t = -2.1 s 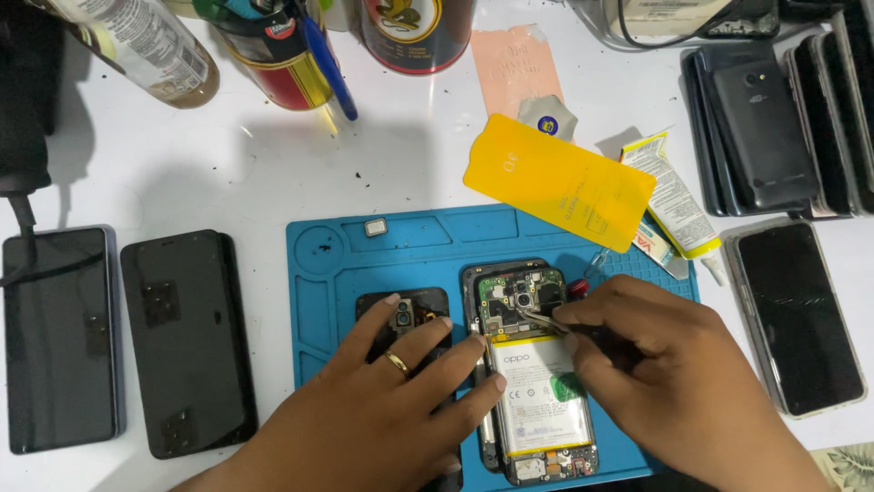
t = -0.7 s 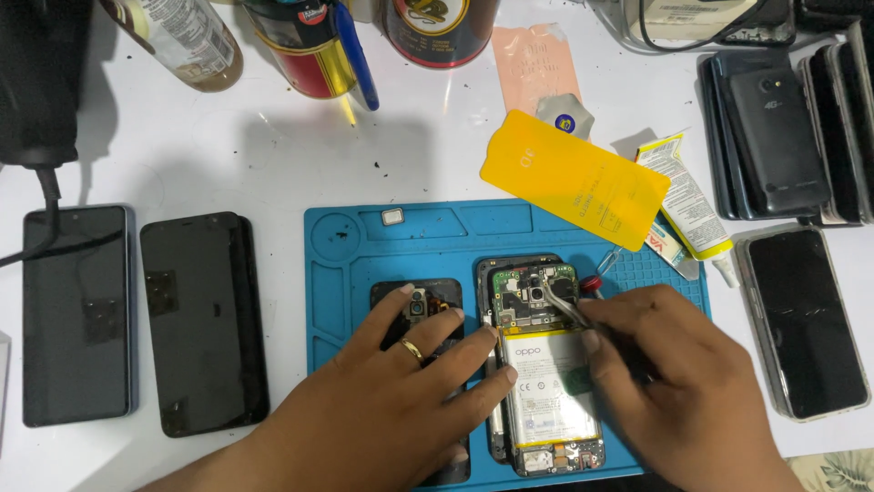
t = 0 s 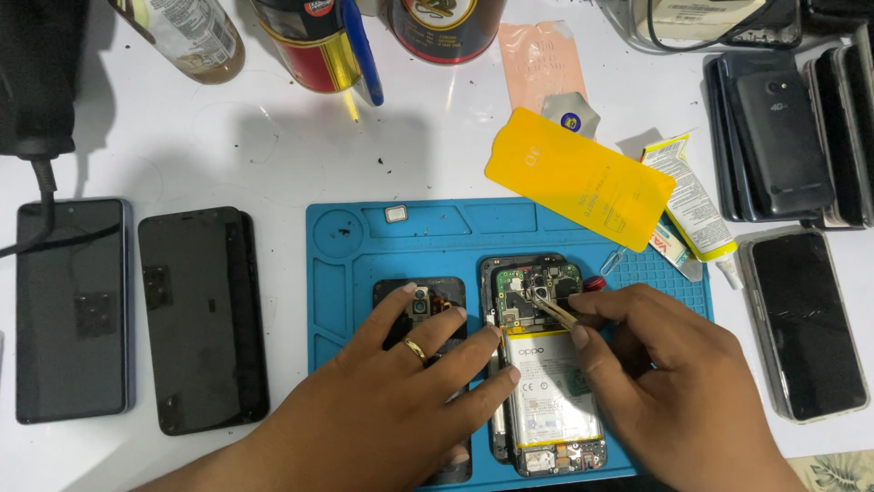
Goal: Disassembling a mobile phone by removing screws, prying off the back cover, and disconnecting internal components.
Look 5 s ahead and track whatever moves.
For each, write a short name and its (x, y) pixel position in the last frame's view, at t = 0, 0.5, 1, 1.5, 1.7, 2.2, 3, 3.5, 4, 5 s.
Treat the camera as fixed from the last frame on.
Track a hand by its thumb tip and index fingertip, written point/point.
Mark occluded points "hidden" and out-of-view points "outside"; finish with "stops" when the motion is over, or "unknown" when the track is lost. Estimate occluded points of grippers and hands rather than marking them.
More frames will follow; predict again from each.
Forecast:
curved metal tweezers: (563, 316) (560, 320) (567, 318) (564, 317) (564, 316) (567, 315) (561, 316) (613, 319) (536, 413) (568, 304)
left hand: (456, 448)/(506, 379) (452, 448)/(505, 379) (456, 447)/(506, 377) (457, 447)/(506, 376) (458, 445)/(508, 375) (461, 444)/(509, 375) (457, 447)/(505, 378) (485, 417)/(509, 363) (495, 375)/(508, 350) (501, 415)/(515, 332)
right hand: (580, 332)/(573, 308) (580, 342)/(567, 313) (596, 348)/(584, 311) (590, 333)/(582, 297) (590, 334)/(586, 290) (597, 330)/(587, 286) (587, 351)/(579, 308) (652, 344)/(606, 325) (552, 446)/(516, 403) (586, 320)/(565, 286)

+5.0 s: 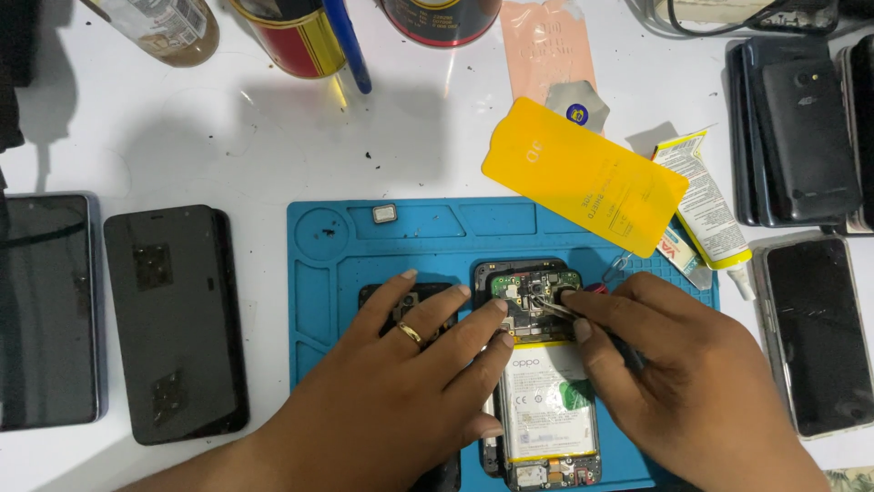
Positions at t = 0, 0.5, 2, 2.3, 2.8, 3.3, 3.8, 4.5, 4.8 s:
curved metal tweezers: (565, 314) (562, 314) (547, 315) (537, 318) (533, 309) (617, 276) (561, 241) (562, 262) (562, 264)
right hand: (584, 332)/(562, 294) (577, 332)/(565, 294) (561, 337)/(557, 306) (548, 343)/(554, 312) (537, 351)/(536, 336) (612, 322)/(616, 253) (588, 276)/(578, 236) (581, 288)/(579, 264) (594, 290)/(578, 262)

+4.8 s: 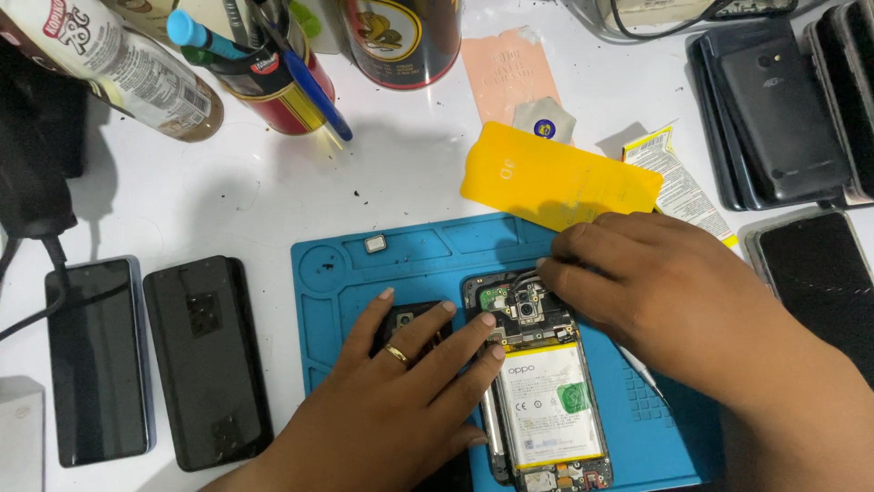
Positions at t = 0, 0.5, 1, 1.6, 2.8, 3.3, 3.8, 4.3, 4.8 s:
curved metal tweezers: (534, 273) (530, 269) (534, 271) (538, 277) (545, 277) (510, 336) (632, 229) (620, 230) (608, 239)
small rear camera module: (526, 309) (526, 309) (526, 309) (526, 309) (517, 300) (473, 351) (395, 339) hidden hidden
left hand: (475, 442)/(496, 359) (477, 441)/(495, 357) (477, 443)/(496, 356) (478, 438)/(493, 356) (484, 419)/(479, 360) (455, 374)/(446, 374) (371, 352)/(378, 365) (363, 345)/(365, 349) (370, 349)/(371, 358)
right hand: (568, 295)/(549, 269) (566, 285)/(531, 259) (565, 281)/(529, 261) (534, 293)/(506, 260) (519, 290)/(516, 294) (471, 350)/(472, 360) (568, 237)/(568, 230) (562, 238)/(563, 228) (553, 243)/(558, 241)

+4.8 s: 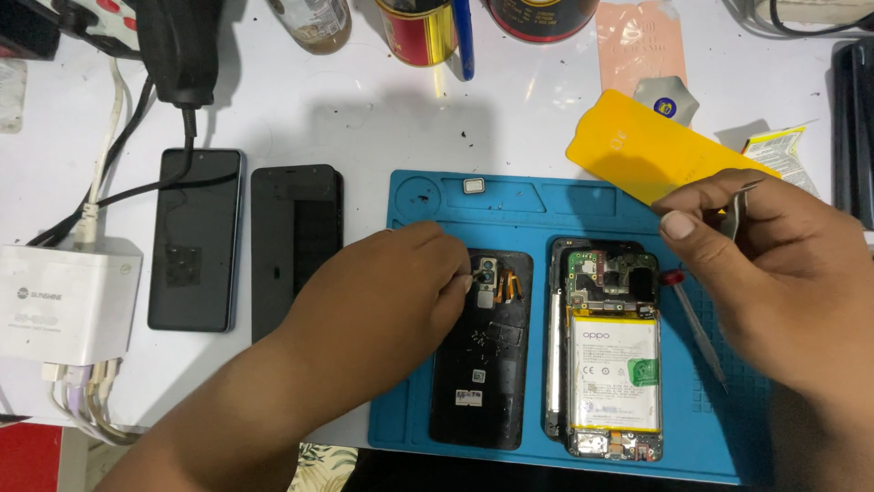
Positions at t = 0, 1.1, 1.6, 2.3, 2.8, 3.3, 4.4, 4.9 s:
curved metal tweezers: (735, 216) (723, 218) (813, 175) (695, 321) (699, 312) (699, 316) (672, 317) (676, 322)
left hand: (463, 280)/(457, 291) (467, 269)/(466, 269) (501, 302)/(499, 263) (548, 423)/(588, 392) (547, 427)/(583, 393) (545, 430)/(584, 392) (547, 431)/(585, 392) (550, 428)/(587, 385)
right hand: (672, 212)/(675, 212) (666, 219)/(665, 211) (809, 207)/(762, 230) (705, 361)/(680, 297) (718, 342)/(715, 301) (705, 333)/(712, 289) (689, 365)/(686, 311) (696, 350)/(692, 324)

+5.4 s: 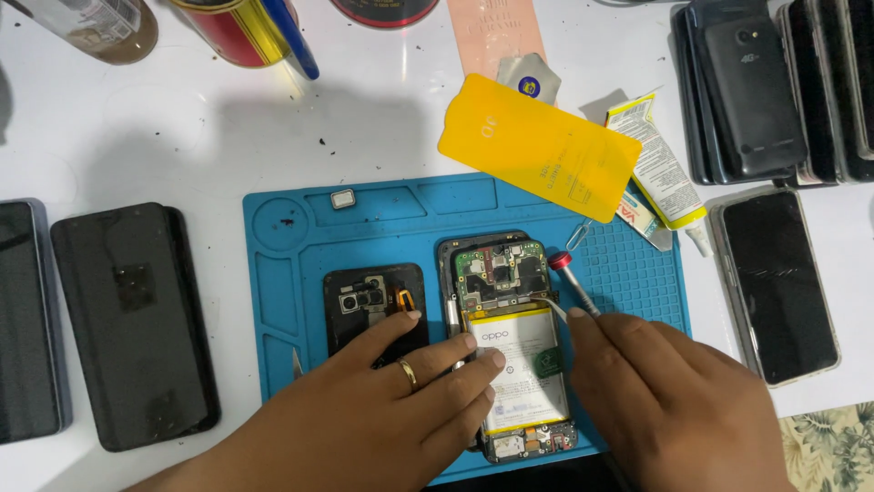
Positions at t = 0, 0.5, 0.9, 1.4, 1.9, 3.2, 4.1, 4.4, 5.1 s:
curved metal tweezers: (561, 313) (554, 307) (546, 310) (537, 313) (534, 314) (523, 316) (525, 297) (523, 291) (514, 289)
left hand: (458, 450)/(488, 398) (456, 452)/(487, 396) (452, 433)/(483, 400) (450, 437)/(481, 402) stops
right hand: (577, 361)/(571, 326) (571, 342)/(566, 308) (565, 346)/(565, 313) (553, 348)/(557, 327) (556, 365)/(552, 334) (549, 356)/(540, 340) (574, 314)/(536, 295) (579, 315)/(536, 284) (561, 319)/(527, 277)

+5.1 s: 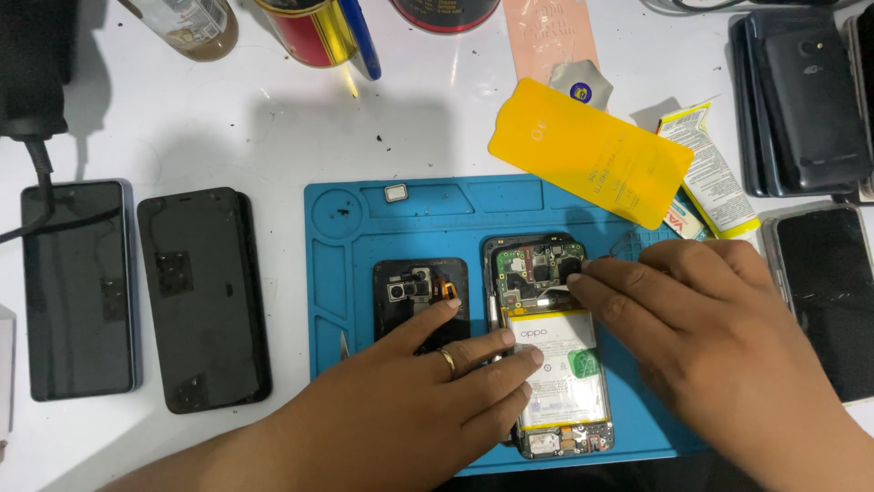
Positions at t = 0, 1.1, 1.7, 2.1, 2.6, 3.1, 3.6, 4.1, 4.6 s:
curved metal tweezers: (560, 288) (561, 296) (569, 291) (568, 293) (579, 298) (538, 342) (536, 339) (618, 250) (594, 252)
right hand: (606, 321)/(574, 278) (609, 339)/(580, 290) (632, 300)/(583, 278) (627, 302)/(583, 283) (606, 319)/(595, 254) (543, 344)/(535, 304) (547, 338)/(530, 307) (653, 264)/(623, 226) (637, 268)/(589, 215)

